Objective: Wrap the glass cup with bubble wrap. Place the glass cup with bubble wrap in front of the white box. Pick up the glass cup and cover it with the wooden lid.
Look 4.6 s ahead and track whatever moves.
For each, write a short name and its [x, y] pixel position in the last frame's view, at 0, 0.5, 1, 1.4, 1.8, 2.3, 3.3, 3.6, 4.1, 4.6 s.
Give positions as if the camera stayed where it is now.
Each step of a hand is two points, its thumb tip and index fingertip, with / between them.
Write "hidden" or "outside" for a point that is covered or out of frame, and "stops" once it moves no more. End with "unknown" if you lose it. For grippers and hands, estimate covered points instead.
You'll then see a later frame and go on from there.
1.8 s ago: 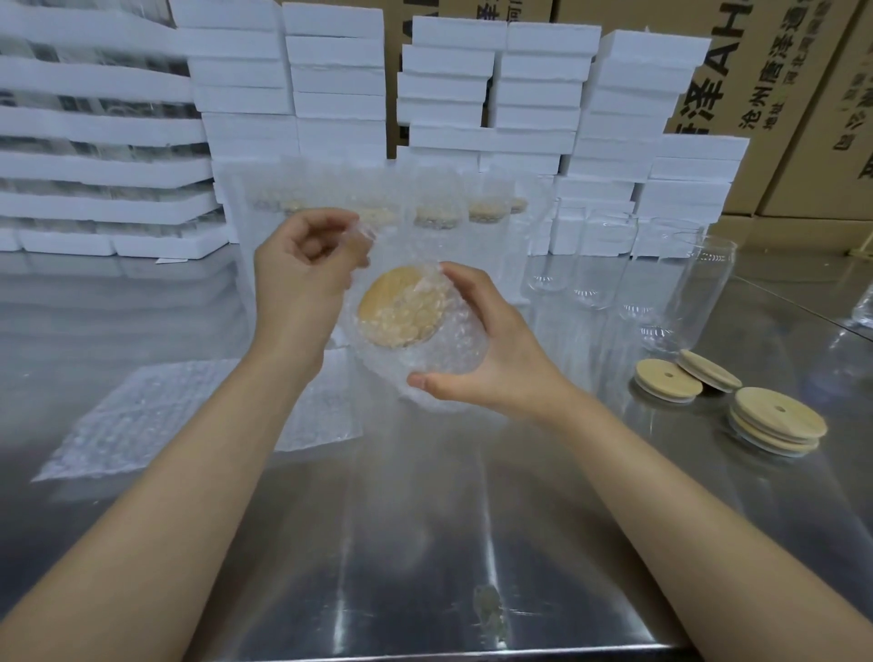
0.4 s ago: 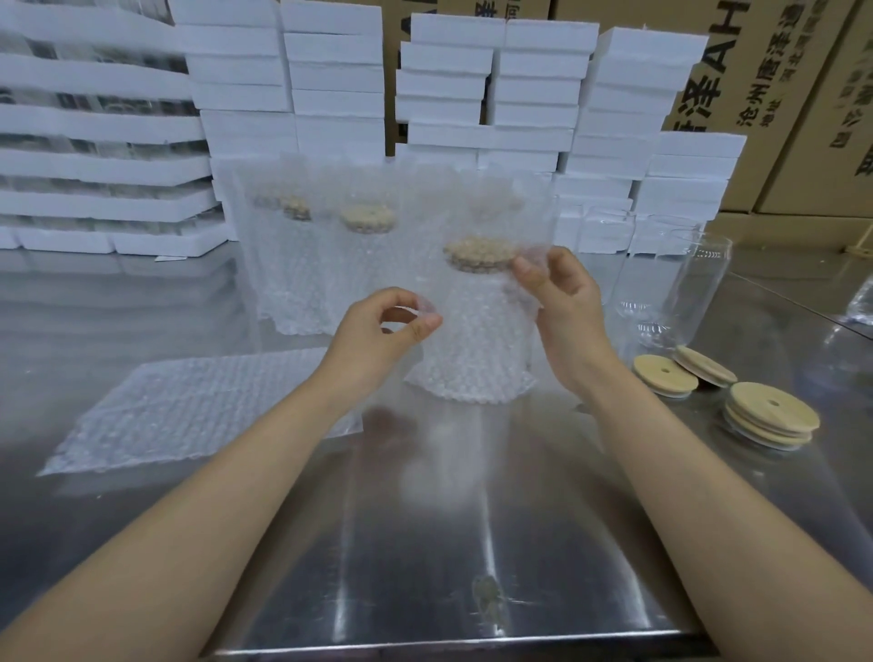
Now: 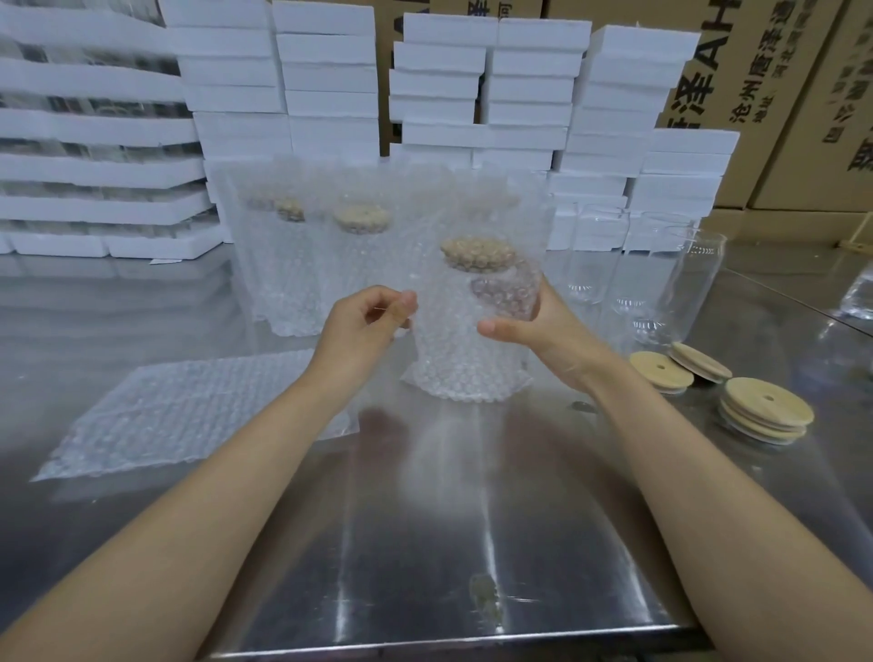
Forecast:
bubble-wrapped glass cup with lid: [471, 314] [583, 269] [523, 263] [510, 260] [526, 260] stops
clear glass cup: [679, 289] [679, 289] [679, 289] [679, 289] [679, 289] [680, 295] [507, 266] [472, 307] [464, 295] [488, 298]
left hand: [408, 289]/[415, 310] [436, 342]/[442, 335] [460, 364]/[457, 362] [456, 362]/[456, 361] [424, 365]/[428, 358] [437, 369]/[442, 366] [435, 301]/[452, 299] [461, 334]/[441, 314] [430, 303]/[463, 315] [442, 298]/[451, 318]
right hand: [472, 326]/[488, 261] [564, 266]/[610, 238] [511, 263]/[566, 238] [496, 261]/[566, 235] [532, 304]/[564, 290] [624, 294]/[694, 261] [477, 268]/[535, 246] [444, 304]/[485, 277] [504, 273]/[462, 281] [486, 272]/[509, 275]

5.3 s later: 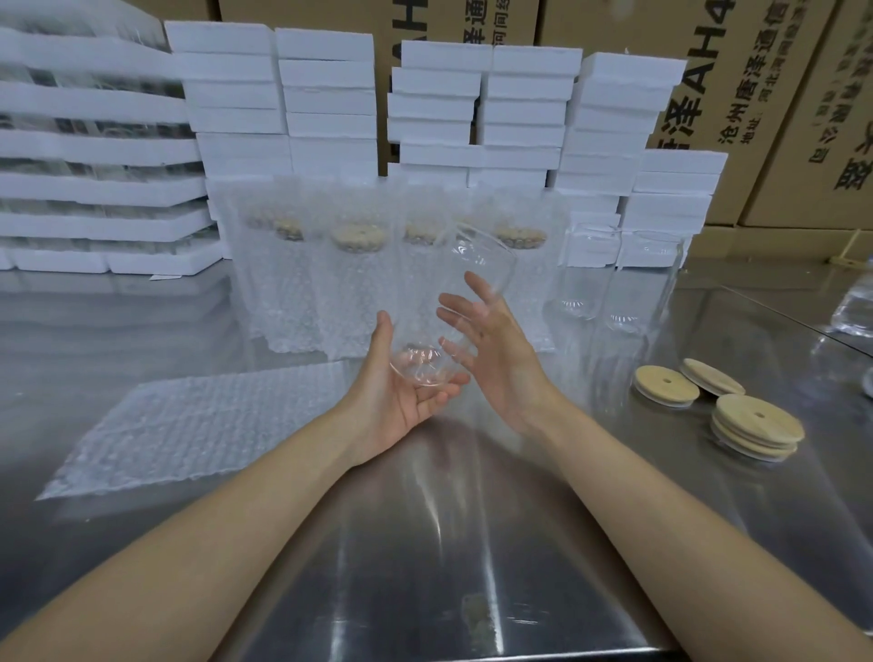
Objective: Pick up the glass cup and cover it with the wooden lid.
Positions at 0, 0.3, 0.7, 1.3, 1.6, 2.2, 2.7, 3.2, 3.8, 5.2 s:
clear glass cup: [454, 307] [459, 308] [461, 312] [461, 325] [463, 315] [470, 315] [467, 316] [444, 340] [443, 340] [474, 346]
round wooden lid: [666, 385] [666, 385] [666, 385] [666, 385] [666, 385] [666, 385] [666, 385] [666, 385] [666, 385] [539, 290]
left hand: [387, 310]/[452, 354] [392, 318]/[467, 374] [390, 321]/[452, 353] [442, 337]/[457, 332] [446, 367]/[441, 324] [478, 352]/[440, 263] [479, 373]/[430, 287] [467, 396]/[415, 321] [460, 398]/[412, 323] [489, 407]/[439, 315]
right hand: [456, 307]/[455, 281] [463, 322]/[456, 287] [432, 334]/[474, 282] [429, 347]/[482, 281] [424, 346]/[483, 271] [480, 294]/[415, 304] [488, 290]/[465, 294] [417, 356]/[465, 291] [556, 370]/[572, 354] [563, 264]/[541, 286]

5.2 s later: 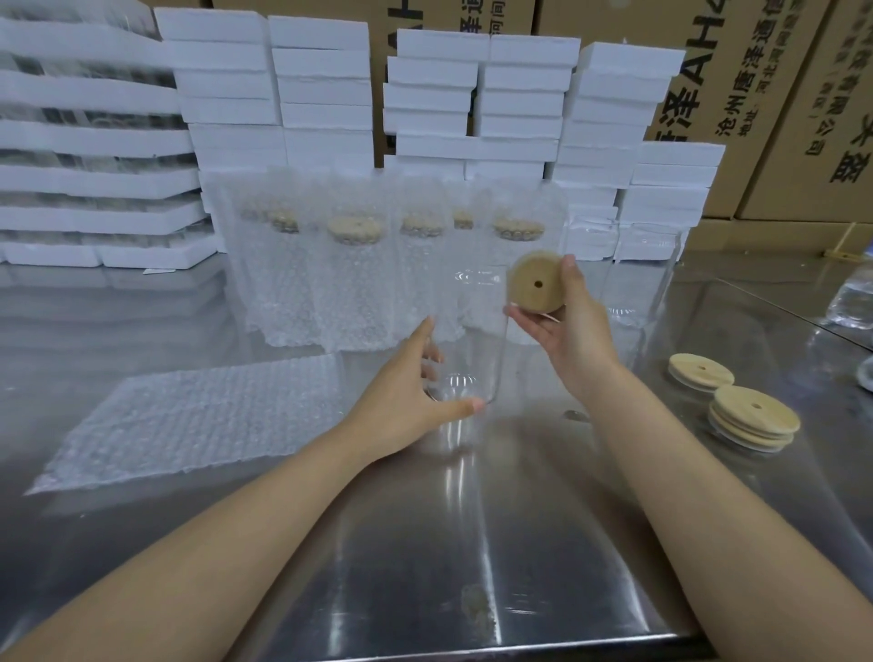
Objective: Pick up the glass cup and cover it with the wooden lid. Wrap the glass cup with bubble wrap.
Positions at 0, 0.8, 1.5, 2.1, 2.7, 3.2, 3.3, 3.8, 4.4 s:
clear glass cup: [472, 338] [493, 344] [492, 348] [471, 344] [483, 337] [526, 282] [512, 285] [490, 312] [442, 325]
round wooden lid: [537, 283] [508, 259] [503, 267] [479, 269] [489, 266] [590, 252] [571, 261] [547, 272] [493, 302]
bubble wrap bag: [195, 416] [195, 416] [195, 416] [195, 416] [244, 416] [330, 403] [333, 400] [340, 353] [330, 333]
left hand: [487, 400]/[437, 307] [504, 416]/[470, 320] [502, 418]/[469, 321] [474, 408]/[443, 322] [358, 375]/[351, 388] [423, 382]/[426, 367] [425, 370]/[431, 364] [459, 333]/[452, 319] [460, 351]/[480, 298]
right hand: [562, 256]/[539, 278] [518, 260]/[501, 248] [494, 258]/[489, 259] [470, 306]/[508, 248] [477, 291]/[516, 240] [572, 251]/[565, 262] [568, 253]/[543, 271] [524, 265]/[548, 284] [485, 284]/[464, 291]

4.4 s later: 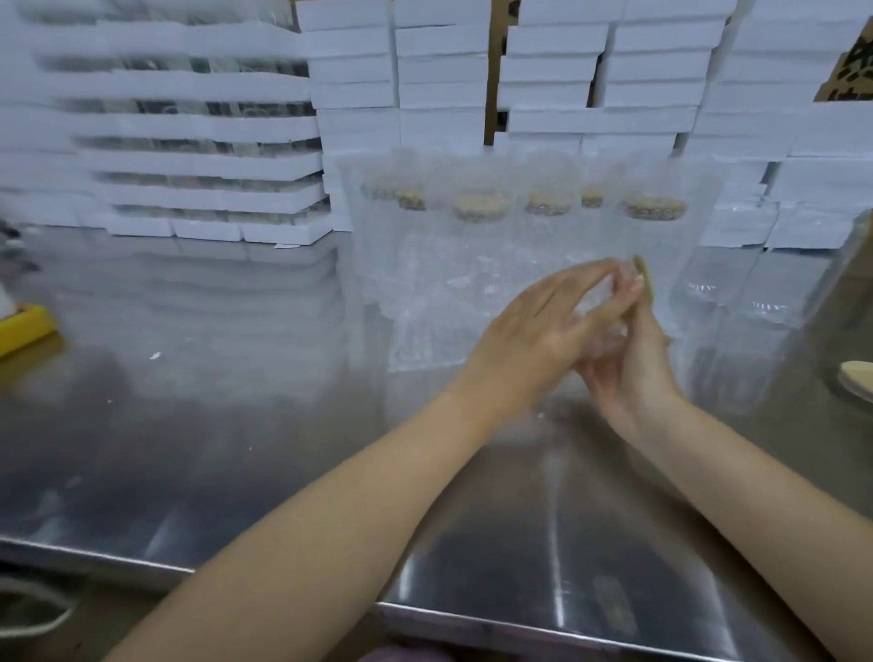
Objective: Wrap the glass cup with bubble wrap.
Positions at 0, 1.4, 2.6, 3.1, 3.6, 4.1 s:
clear glass cup: [566, 307] [556, 303] [594, 306] [580, 312] [552, 315] [562, 323]
round wooden lid: [641, 283] [563, 222] [627, 230] [601, 234] [561, 238] [568, 245]
bubble wrap bag: [484, 303] [565, 287] [605, 283] [590, 284] [565, 291] [584, 294]
left hand: [589, 335]/[620, 279] [522, 276]/[556, 274] [514, 310]/[521, 346] [487, 345]/[500, 350] [489, 250]/[527, 271] [570, 309]/[549, 264]
right hand: [625, 264]/[592, 272] [556, 320]/[553, 286] [589, 312]/[605, 268] [571, 325]/[587, 272] [610, 275]/[587, 262] [613, 272]/[606, 300]

